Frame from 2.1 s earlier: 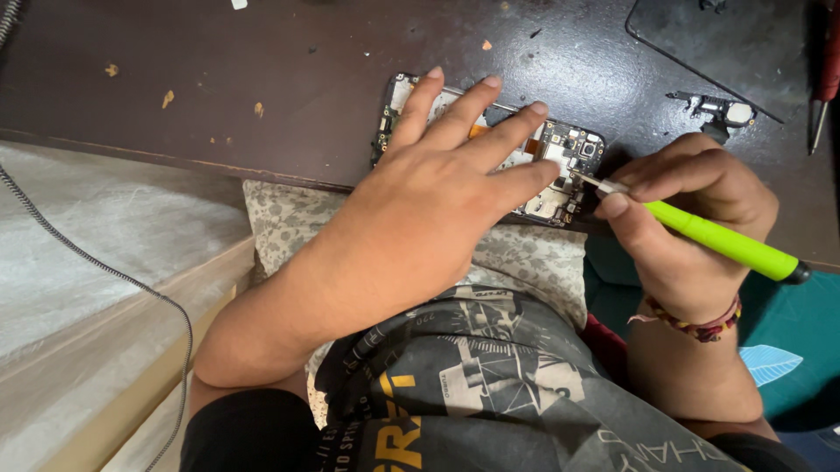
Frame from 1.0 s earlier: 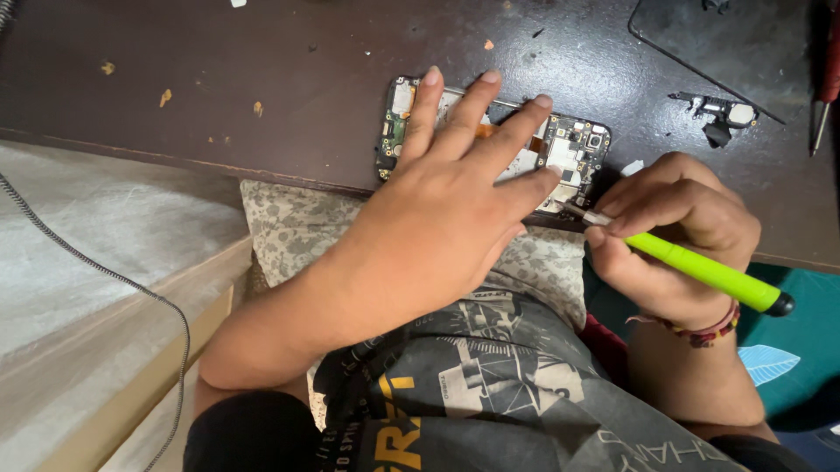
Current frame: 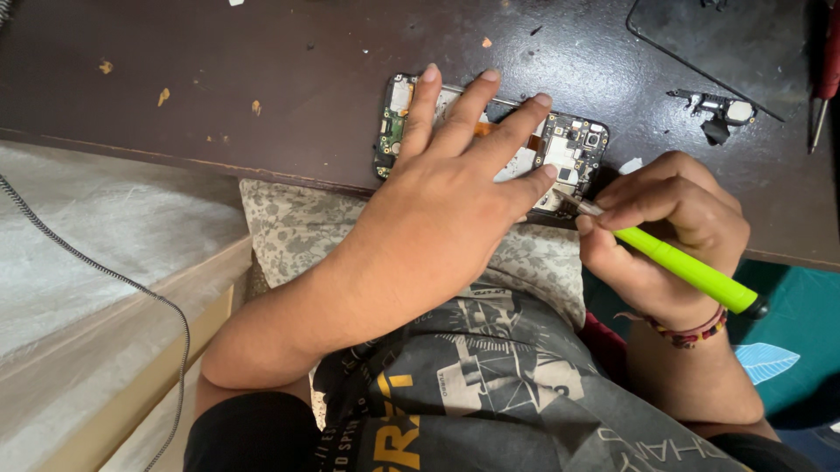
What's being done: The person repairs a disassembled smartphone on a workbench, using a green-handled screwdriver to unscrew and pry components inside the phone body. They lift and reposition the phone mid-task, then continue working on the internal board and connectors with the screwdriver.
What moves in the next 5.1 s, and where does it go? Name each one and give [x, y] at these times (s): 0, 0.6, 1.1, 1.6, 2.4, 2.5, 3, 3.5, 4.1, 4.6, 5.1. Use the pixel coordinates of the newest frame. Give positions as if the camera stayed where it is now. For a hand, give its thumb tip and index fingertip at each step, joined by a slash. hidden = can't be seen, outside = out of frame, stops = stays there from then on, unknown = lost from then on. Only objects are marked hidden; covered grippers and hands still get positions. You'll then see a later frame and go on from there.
green-handled screwdriver: [664, 254] [666, 263] [678, 267] [667, 273] [664, 276] [663, 275] [665, 261] [668, 257] [680, 261] [671, 256] [673, 257]
left hand: [507, 205]/[546, 172] [508, 206]/[548, 173] [528, 227]/[545, 178] [533, 226]/[547, 180] [530, 223]/[545, 178] stops

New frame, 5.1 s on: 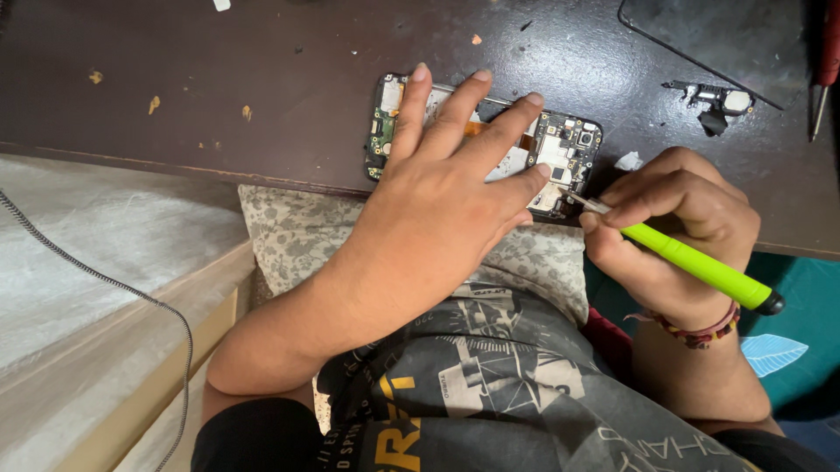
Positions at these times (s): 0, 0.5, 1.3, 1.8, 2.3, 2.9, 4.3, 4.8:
green-handled screwdriver: [675, 250] [681, 254] [691, 255] [681, 250] [678, 251] [675, 250] [678, 279] [660, 288]
disassembled smartphone body: [483, 146] [484, 146] [484, 146] [484, 145] [484, 146] [485, 146] [488, 150] [502, 141]
left hand: [526, 218]/[541, 173] [527, 221]/[542, 174] [527, 220]/[543, 173] [527, 221]/[543, 172] [525, 218]/[541, 174] [528, 221]/[543, 173] [467, 212]/[445, 93] [485, 210]/[440, 99]
right hand: [589, 221]/[617, 217] [588, 221]/[616, 220] [594, 223]/[622, 221] [591, 224]/[619, 218] [587, 223]/[617, 218] [587, 226]/[615, 218] [638, 248]/[640, 216] [628, 238]/[619, 203]

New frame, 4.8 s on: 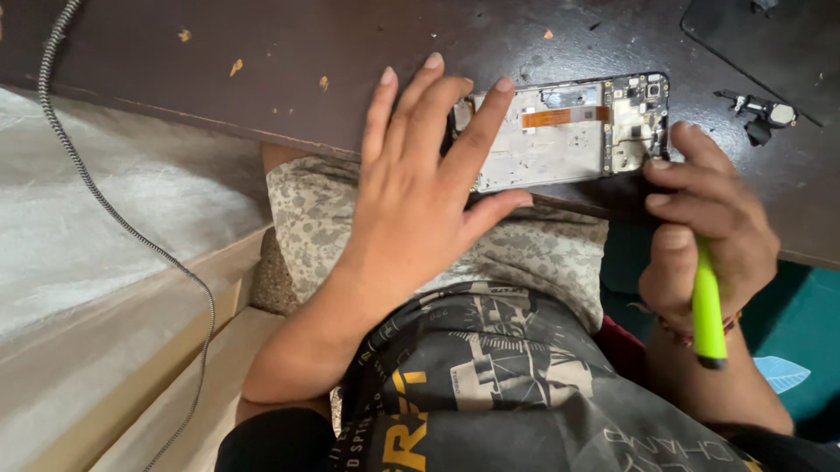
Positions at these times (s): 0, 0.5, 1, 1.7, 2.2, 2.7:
green-handled screwdriver: [705, 282] [642, 253] [637, 234] [642, 233] [627, 233] [620, 234]
right hand: [680, 230]/[663, 202] [578, 224]/[610, 217] [567, 204]/[601, 201] [567, 204]/[601, 200] [560, 209]/[591, 202] [554, 215]/[581, 204]

